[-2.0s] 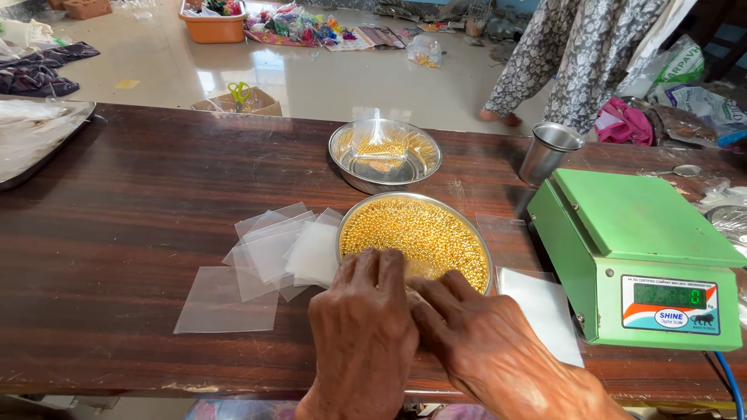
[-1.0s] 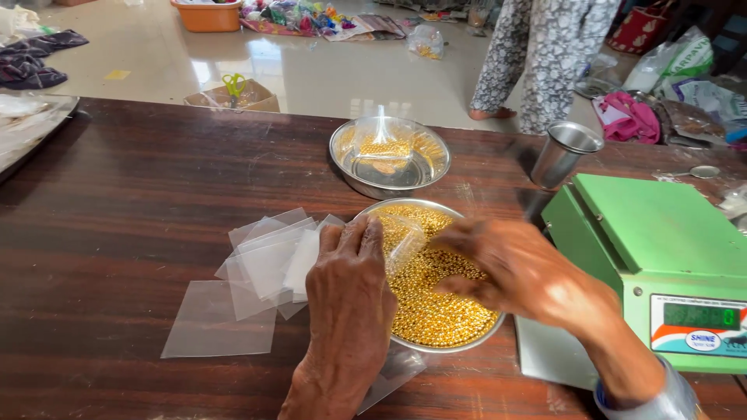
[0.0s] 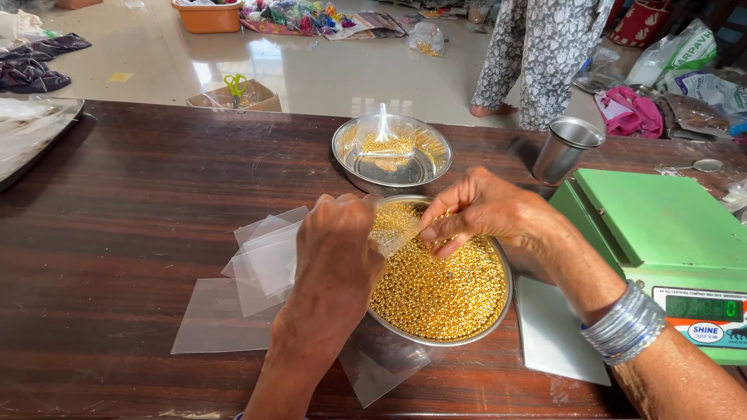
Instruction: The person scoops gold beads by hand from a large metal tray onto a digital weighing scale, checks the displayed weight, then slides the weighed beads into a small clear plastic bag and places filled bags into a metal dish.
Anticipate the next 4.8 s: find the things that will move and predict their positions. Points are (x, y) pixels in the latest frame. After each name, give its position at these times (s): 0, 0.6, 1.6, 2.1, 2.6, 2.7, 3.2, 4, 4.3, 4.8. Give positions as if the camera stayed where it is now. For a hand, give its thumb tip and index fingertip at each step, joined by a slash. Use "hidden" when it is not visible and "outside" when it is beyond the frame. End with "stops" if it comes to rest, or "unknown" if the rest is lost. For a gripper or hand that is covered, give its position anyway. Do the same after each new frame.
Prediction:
small clear plastic bag: (394, 228) (432, 229) (430, 238) (412, 212) (402, 209) (401, 207) (431, 221) (548, 222) (635, 217) (684, 191)
handful of gold beads: (446, 222) (469, 179) hidden hidden hidden hidden hidden hidden hidden hidden
left hand: (368, 244)/(368, 228) (414, 237)/(403, 205) (428, 232)/(409, 213) (404, 188)/(393, 201) (391, 189)/(379, 204) (389, 196)/(379, 206) (425, 232)/(390, 219) (527, 229)/(521, 170) (609, 205)/(601, 204) (625, 192)/(636, 187)
right hand: (432, 232)/(420, 230) (453, 187)/(443, 184) (444, 231)/(438, 222) (493, 214)/(483, 219) (449, 265)/(432, 249) (457, 255)/(435, 244) (447, 196)/(422, 196) (578, 219)/(572, 223) (681, 211)/(676, 203) (731, 203)/(725, 194)

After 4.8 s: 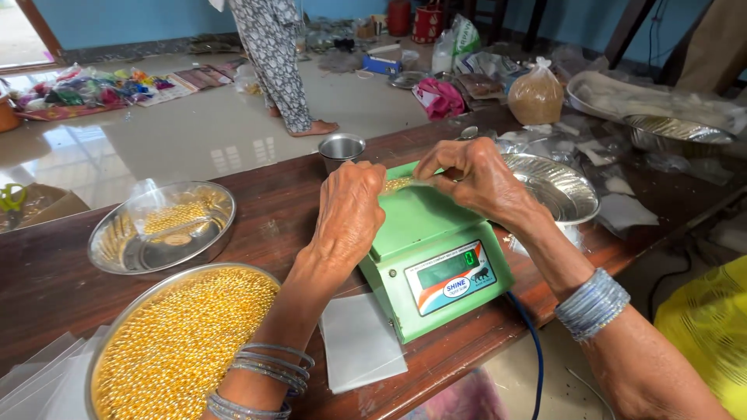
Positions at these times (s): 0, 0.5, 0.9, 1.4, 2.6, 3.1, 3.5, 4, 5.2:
small clear plastic bag: (399, 184) (399, 196) stops
left hand: (366, 198)/(369, 192) (369, 231)/(377, 214) (365, 252)/(378, 191) (323, 234)/(316, 179) (317, 229)/(301, 172) (319, 233)/(305, 178) (316, 229)/(303, 178) (179, 221)/(154, 187) (386, 186)/(371, 172)
right hand: (433, 182)/(426, 177) (443, 195)/(423, 185) (486, 181)/(464, 171) (650, 230)/(651, 216) (654, 294)/(651, 281) (659, 304)/(654, 291) (622, 306)/(617, 290) (277, 350)/(283, 347) (316, 339)/(317, 348)

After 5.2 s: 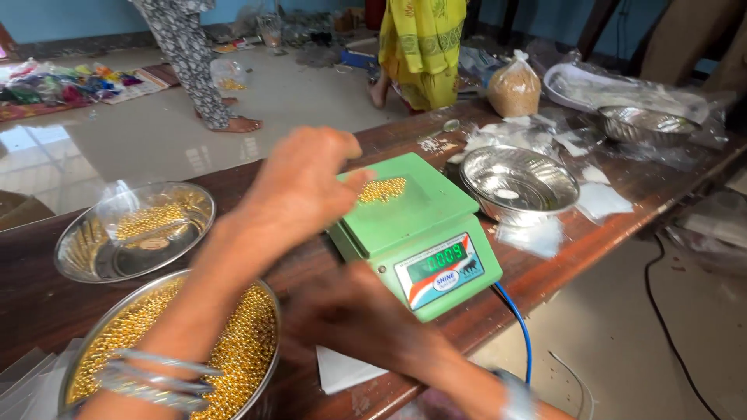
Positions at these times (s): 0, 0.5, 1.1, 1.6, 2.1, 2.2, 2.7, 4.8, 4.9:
small clear plastic bag: (384, 191) (396, 191) (394, 181) (379, 175) (368, 172) (372, 169) (392, 181) (384, 199) (384, 199)
left hand: (367, 176)/(351, 161) (383, 218)/(371, 213) (354, 204)/(361, 183) (351, 145)/(352, 139) (352, 144)/(357, 142) (353, 144)/(355, 142) (363, 180)/(356, 178) (192, 276)/(170, 225) (271, 264)/(250, 221)
right hand: (298, 336)/(300, 346) (474, 408)/(466, 406) (466, 319)/(454, 318) (384, 151)/(380, 150) (388, 164)/(375, 151) (389, 152)/(380, 147) (523, 257)/(516, 252) (544, 349)/(535, 348) (559, 319)/(555, 318)

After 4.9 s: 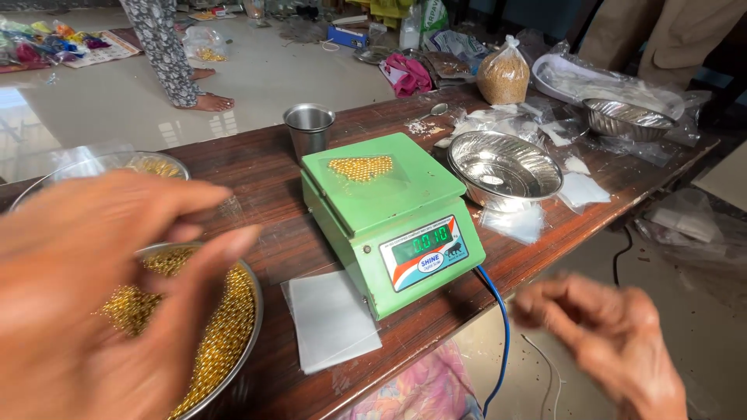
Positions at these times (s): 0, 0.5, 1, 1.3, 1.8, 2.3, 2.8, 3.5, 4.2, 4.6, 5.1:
small clear plastic bag: (365, 171) (365, 171) (364, 158) (366, 154) (286, 176) outside outside outside (76, 172) outside outside
left hand: (236, 228)/(213, 181) (353, 210)/(326, 149) (339, 205)/(349, 163) (351, 152)/(349, 143) (287, 139)/(284, 174) (68, 290)/(155, 259) outside (47, 144)/(39, 152) (93, 167)/(84, 154) (10, 190)/outside outside
right hand: (532, 300)/(528, 299) (463, 165)/(459, 152) (390, 187)/(389, 155) (384, 186)/(380, 136) (342, 148)/(341, 141) (168, 216)/(172, 211) (71, 286)/(68, 277) (103, 148)/(95, 148) (148, 157)/(149, 145) (88, 143)/(86, 131) outside

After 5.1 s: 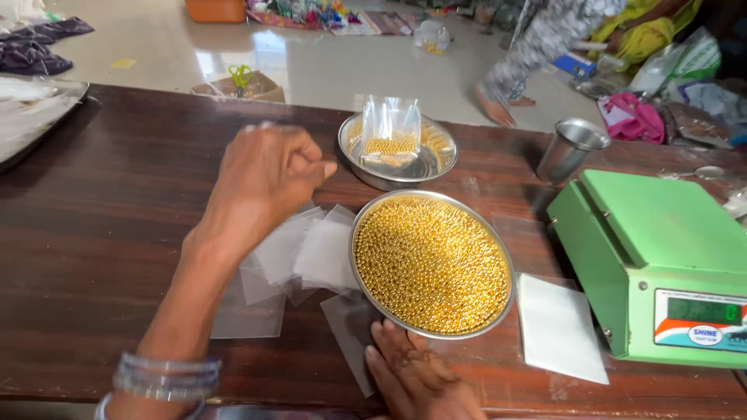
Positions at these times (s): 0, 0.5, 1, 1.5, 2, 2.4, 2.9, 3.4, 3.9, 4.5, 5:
small clear plastic bag: (356, 338) (361, 326) (428, 218) (436, 254) (443, 278) (426, 268) (412, 250) (413, 270) (414, 268) (415, 257) (407, 246)
left hand: (334, 170)/(312, 172) (340, 179)/(336, 188) (404, 211)/(401, 225) (443, 246)/(405, 249) (458, 273)/(410, 272) (440, 264)/(414, 267) (415, 262)/(404, 249) (388, 298)/(393, 231) (402, 289)/(399, 253) (391, 295)/(387, 262) (386, 287)/(382, 223)
right hand: (376, 403)/(376, 351) (433, 415)/(424, 411) (477, 239)/(463, 222) (522, 251)/(537, 214) (481, 299)/(474, 265) (461, 311)/(448, 267) (441, 297)/(431, 275) (450, 336)/(421, 287) (443, 342)/(419, 305) (423, 328)/(404, 285) (422, 324)/(398, 271)

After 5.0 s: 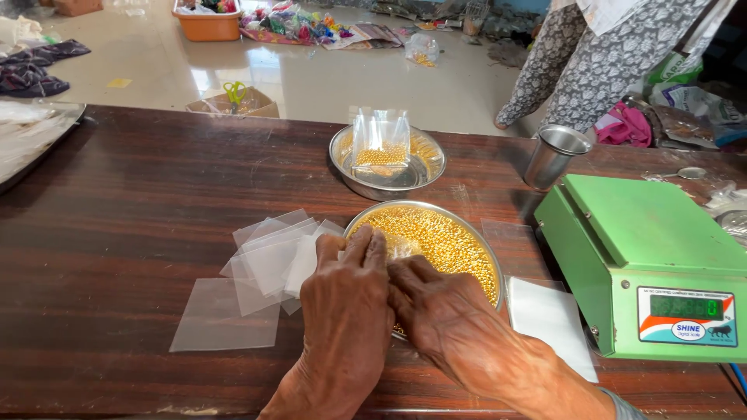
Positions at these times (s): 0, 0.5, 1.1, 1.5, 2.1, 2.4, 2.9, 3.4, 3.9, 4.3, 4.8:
small clear plastic bag: (399, 251) (387, 248) (401, 255) (387, 238) (381, 241) (399, 220) (433, 228) (436, 238) (430, 240) (415, 223) (404, 221)
handful of gold beads: hidden hidden hidden hidden (434, 231) (445, 215) (464, 179) (442, 199) hidden hidden hidden
left hand: (378, 291)/(372, 228) (380, 231)/(376, 226) (374, 271)/(379, 239) (347, 251)/(345, 250) (343, 245)/(341, 241) (372, 230)/(381, 215) (405, 212)/(425, 198) (412, 247)/(402, 220) (411, 236)/(398, 202) (388, 204)/(386, 205) (385, 214)/(377, 212)
right hand: (413, 326)/(389, 275) (420, 300)/(391, 242) (462, 324)/(421, 269) (419, 293)/(425, 240) (416, 251)/(404, 248) (440, 239)/(421, 231) (450, 190)/(438, 189) (436, 214)/(414, 205) (443, 225)/(417, 219) (468, 216)/(465, 224) (429, 282)/(423, 271)

